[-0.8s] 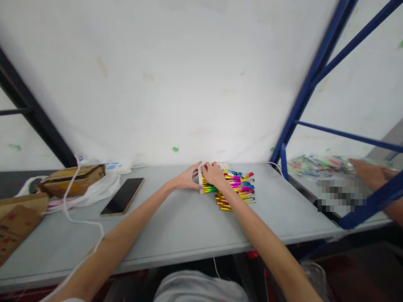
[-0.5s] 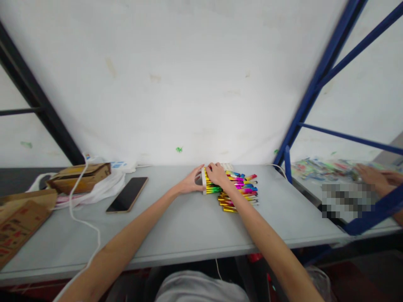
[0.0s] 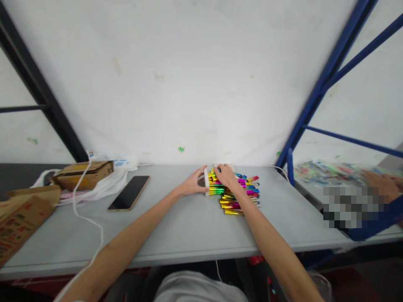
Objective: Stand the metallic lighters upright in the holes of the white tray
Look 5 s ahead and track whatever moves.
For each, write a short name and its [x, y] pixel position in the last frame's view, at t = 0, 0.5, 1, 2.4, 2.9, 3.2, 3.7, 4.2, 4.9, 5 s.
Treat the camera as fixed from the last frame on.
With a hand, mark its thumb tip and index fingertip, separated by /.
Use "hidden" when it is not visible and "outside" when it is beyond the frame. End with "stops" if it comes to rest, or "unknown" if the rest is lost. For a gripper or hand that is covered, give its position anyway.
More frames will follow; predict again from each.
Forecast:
white tray with holes: [207, 180] [208, 180] [208, 181] [207, 181] [206, 181] [206, 181] [201, 180] [195, 177] [201, 174] [205, 170]
blue and gold lighter: [216, 171] [232, 171] hidden hidden hidden hidden hidden hidden hidden hidden
left hand: [210, 191]/[208, 165] [211, 192]/[209, 166] [211, 191]/[209, 165] [211, 193]/[210, 168] [210, 193]/[210, 168] [209, 194]/[210, 168] [204, 192]/[206, 168] [201, 185]/[198, 166] [195, 178]/[198, 173] [199, 175]/[201, 172]
right hand: [216, 168]/[216, 170] [227, 167]/[230, 174] [226, 174]/[227, 175] [219, 175]/[218, 177] [214, 178]/[213, 179] [209, 181]/[209, 180] [207, 182]/[208, 184] [205, 185]/[206, 185] [232, 171]/[232, 172] [234, 170]/[234, 170]

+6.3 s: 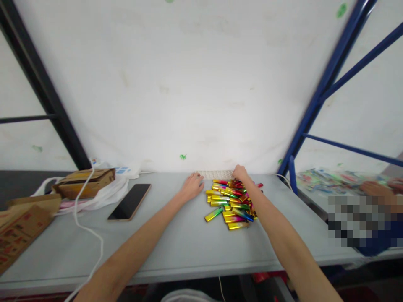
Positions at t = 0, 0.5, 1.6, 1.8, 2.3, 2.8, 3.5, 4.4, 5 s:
white tray with holes: [224, 174] [226, 172] [185, 191] [185, 191] [197, 192] stops
pink and gold lighter: hidden hidden hidden [252, 180] [230, 163] [211, 178] [206, 183] [191, 185] [191, 185]
left hand: [203, 183]/[204, 179] [210, 183]/[204, 165] [182, 201]/[179, 188] [180, 200]/[178, 188] [194, 202]/[191, 190] [198, 203]/[195, 188] [194, 205]/[191, 191] [191, 206]/[189, 194] [188, 202]/[187, 190]
right hand: [231, 172]/[234, 169] [238, 169]/[236, 169] [245, 197]/[244, 196] [247, 190]/[248, 188] [230, 159]/[227, 165] [206, 174]/[209, 184] [203, 181]/[202, 186] [190, 186]/[193, 187] [212, 198]/[212, 196]

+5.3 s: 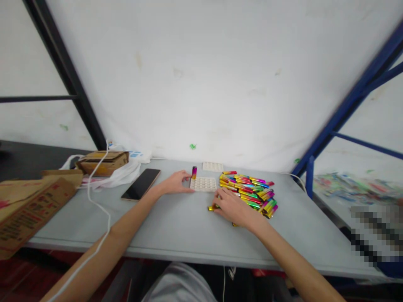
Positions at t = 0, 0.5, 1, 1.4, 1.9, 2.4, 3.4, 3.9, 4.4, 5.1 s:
green and gold lighter: [215, 206] [221, 168] [222, 174] [220, 179] [218, 179] [215, 178] [201, 181] [201, 178] stops
left hand: [194, 192]/[194, 179] [200, 195]/[199, 183] stops
right hand: [214, 209]/[214, 206] [216, 166]/[219, 171] [222, 163]/[219, 176] [220, 168]/[219, 182] unknown

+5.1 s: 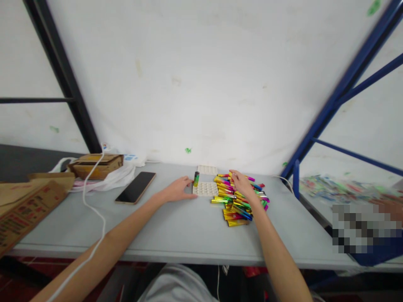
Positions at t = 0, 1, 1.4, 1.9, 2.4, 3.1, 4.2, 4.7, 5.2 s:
red and gold lighter: [232, 178] [222, 179] [217, 181] [204, 188] [197, 186] [196, 181] stops
magenta and gold lighter: hidden hidden hidden hidden hidden [225, 180] [222, 173] [220, 179] [206, 185]
right hand: [231, 173]/[227, 172] [215, 174]/[221, 184] [210, 176]/[214, 185] [200, 179]/[204, 188] [196, 184]/[198, 185] [224, 184]/[225, 184] [219, 168]/[216, 174] [220, 168]/[216, 181] [201, 181]/[204, 183]

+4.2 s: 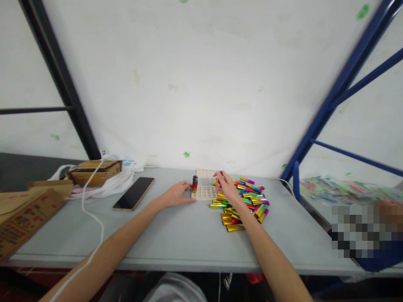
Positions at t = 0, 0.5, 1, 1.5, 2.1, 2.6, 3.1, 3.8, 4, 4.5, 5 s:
magenta and gold lighter: [220, 177] [219, 183] [205, 190] [198, 190] stops
magenta and gold lighter: hidden hidden hidden [264, 220] [264, 220] [264, 220] [264, 220] [278, 203] [224, 188] [217, 187] [211, 186]
right hand: [217, 172]/[215, 178] [218, 172]/[214, 185] [199, 185]/[203, 188] [196, 188]/[198, 189] [194, 192]/[197, 193] [233, 182]/[233, 184] [257, 185]/[258, 187] [275, 200]/[272, 198] [228, 185]/[225, 186] unknown

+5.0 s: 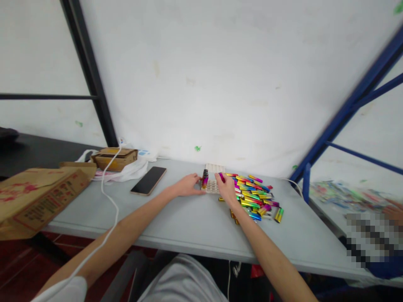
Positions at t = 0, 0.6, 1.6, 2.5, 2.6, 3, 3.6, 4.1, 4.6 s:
magenta and gold lighter: [222, 179] [207, 185] [204, 185] [200, 185] [200, 186] [202, 189] stops
purple and gold lighter: hidden hidden [231, 179] [226, 175] [225, 175] [224, 179] [222, 179] [226, 178] [215, 180]
right hand: [216, 173]/[219, 183] [206, 182]/[210, 188] [228, 179]/[228, 177] [225, 169]/[222, 175] [223, 169]/[220, 175] [218, 175]/[221, 184] [215, 173]/[218, 183] [219, 174]/[221, 182] [214, 177]/[215, 184]

